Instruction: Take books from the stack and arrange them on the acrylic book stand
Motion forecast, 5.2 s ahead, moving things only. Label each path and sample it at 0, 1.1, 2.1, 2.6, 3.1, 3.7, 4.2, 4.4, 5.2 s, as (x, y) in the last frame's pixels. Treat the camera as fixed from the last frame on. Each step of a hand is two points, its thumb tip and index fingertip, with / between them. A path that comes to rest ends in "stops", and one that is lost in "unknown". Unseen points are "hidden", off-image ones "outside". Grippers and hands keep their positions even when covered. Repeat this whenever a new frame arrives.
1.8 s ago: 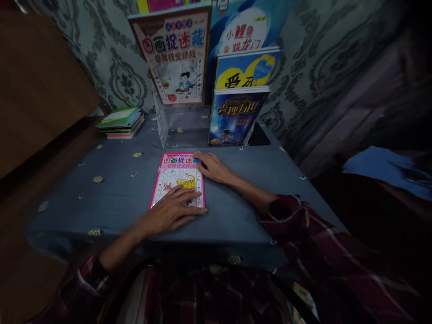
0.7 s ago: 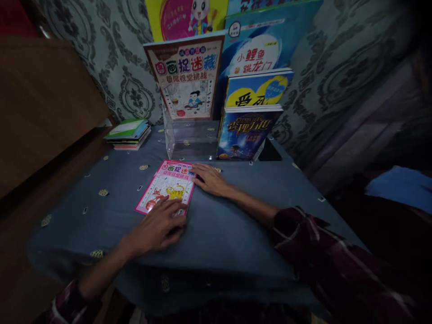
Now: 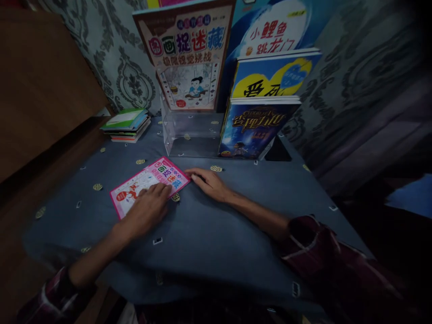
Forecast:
pink children's puzzle book with tiger and fox cover: (150, 187) (146, 185) (146, 185) (151, 182) (151, 180) (149, 180) (154, 182) (153, 184) (160, 187)
left hand: (164, 200)/(173, 189) (170, 191)/(172, 189) (152, 206)/(147, 188) (145, 216)/(144, 198) (143, 216)/(145, 207) (141, 213)/(145, 215) (146, 171)/(143, 166) (150, 169)/(146, 164) (151, 166)/(147, 168)
right hand: (191, 176)/(181, 173) (185, 179)/(173, 177) (180, 190)/(172, 189) (186, 167)/(177, 170) (172, 187)/(162, 187) (162, 205)/(151, 205) (163, 196)/(159, 189) (171, 183)/(169, 173) (176, 180)/(175, 168)

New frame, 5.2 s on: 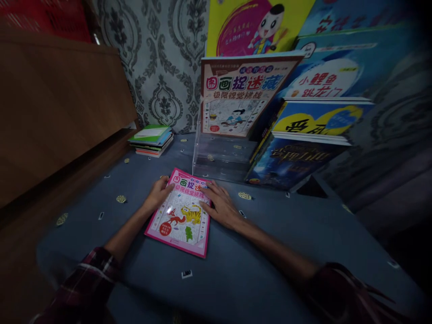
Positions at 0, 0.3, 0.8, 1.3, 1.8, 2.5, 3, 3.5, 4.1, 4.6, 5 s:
pink children's puzzle book with tiger and fox cover: (184, 208) (184, 209) (194, 211) (198, 210) (197, 209) (197, 210) (198, 210) (198, 210) (203, 220) stops
left hand: (179, 185)/(172, 185) (177, 180)/(170, 184) (181, 181)/(177, 185) (181, 180)/(185, 181) (181, 181)/(184, 182) (183, 182)/(190, 187) (187, 196)/(193, 192) (184, 196)/(188, 192) (190, 200)/(188, 196) (194, 194)/(187, 187) (185, 197)/(187, 190)
right hand: (201, 202)/(199, 189) (206, 210)/(203, 195) (218, 210)/(212, 202) (224, 209)/(218, 206) (225, 209)/(220, 204) (225, 209)/(222, 204) (227, 210)/(222, 204) (224, 211)/(216, 205) (226, 214)/(214, 211) (221, 215)/(223, 215) (220, 214)/(223, 216)

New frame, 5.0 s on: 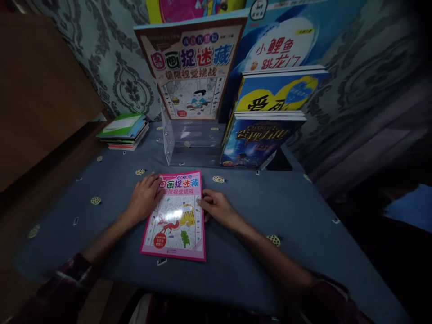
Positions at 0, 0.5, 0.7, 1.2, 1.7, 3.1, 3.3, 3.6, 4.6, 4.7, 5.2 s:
pink children's puzzle book with tiger and fox cover: (176, 212) (180, 204) (178, 204) (180, 206) (180, 206) (180, 206) (180, 206) (180, 206) (180, 206) (179, 196) (177, 201)
left hand: (161, 189)/(163, 181) (184, 185)/(199, 177) (186, 186)/(201, 176) (186, 185)/(200, 178) (175, 186)/(184, 179) (186, 219)/(208, 220) (184, 236)/(207, 239) (187, 259)/(206, 259) (185, 233)/(205, 234) (186, 235)/(205, 235) (165, 207)/(173, 200)
right hand: (191, 202)/(196, 202) (195, 199)/(194, 200) (195, 199)/(196, 200) (203, 195)/(201, 192) (197, 188)/(198, 179) (201, 186)/(198, 181) (201, 186)/(199, 180) (202, 186)/(199, 181) (200, 189)/(197, 182) (200, 193)/(197, 183) (195, 222)/(193, 205)

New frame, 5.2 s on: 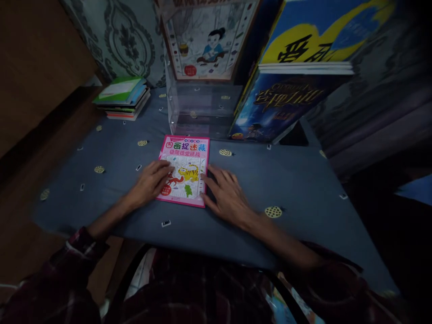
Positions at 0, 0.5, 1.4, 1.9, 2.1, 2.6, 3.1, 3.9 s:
pink children's puzzle book with tiger and fox cover: (184, 168) (180, 166) (184, 169) (168, 176) (158, 176) (171, 170) (175, 167) (159, 173)
left hand: (170, 177)/(177, 172) (167, 176)/(174, 170) (167, 176)/(174, 168) (145, 173)/(158, 165) (135, 165)/(147, 159) (189, 175)/(184, 168) (186, 170)/(186, 167) (143, 170)/(143, 162)
right hand: (199, 193)/(198, 177) (178, 226)/(168, 202) (197, 155)/(194, 144) (186, 175)/(186, 161) (179, 187)/(176, 172) (204, 147)/(193, 144) (205, 147)/(193, 146) (193, 167)/(187, 163)

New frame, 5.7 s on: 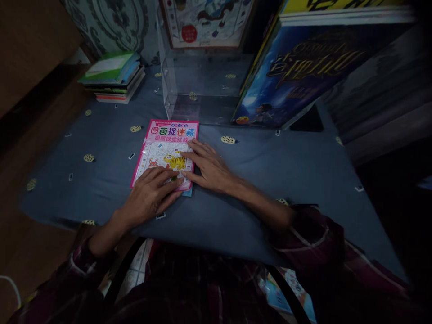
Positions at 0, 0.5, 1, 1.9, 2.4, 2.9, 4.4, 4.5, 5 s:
pink children's puzzle book with tiger and fox cover: (167, 154) (166, 156) (167, 157) (163, 160) (161, 153) (154, 116) outside outside outside
left hand: (179, 191)/(184, 182) (171, 199)/(172, 169) (161, 153)/(159, 136) (151, 135)/(151, 134) (148, 132)/(147, 129) (122, 107)/(133, 105) outside outside outside
right hand: (181, 173)/(179, 154) (180, 193)/(179, 160) (175, 166)/(180, 137) (179, 187)/(182, 153) (189, 157)/(192, 138) (206, 141)/(194, 139) outside outside outside

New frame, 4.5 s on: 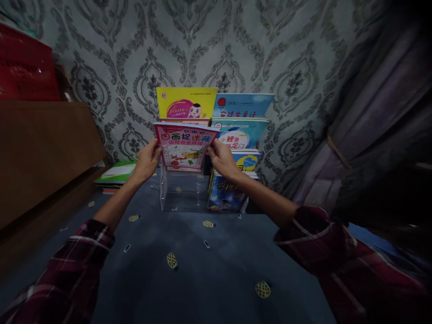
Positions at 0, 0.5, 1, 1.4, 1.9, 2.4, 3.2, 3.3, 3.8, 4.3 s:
left hand: (162, 147)/(165, 147) (161, 149)/(161, 144) (162, 145)/(163, 145) (162, 145)/(164, 145) (163, 148)/(166, 149) (163, 149)/(166, 149) (161, 152)/(164, 151) (161, 153)/(164, 152) (161, 158)/(164, 156) (143, 175)/(144, 170)
right hand: (205, 146)/(199, 140) (206, 155)/(205, 135) (201, 151)/(201, 135) (195, 156)/(191, 142) (194, 159)/(192, 145) (194, 160)/(190, 146) (191, 163)/(184, 151) (191, 164)/(183, 152) (189, 171)/(181, 160) (192, 194)/(181, 186)

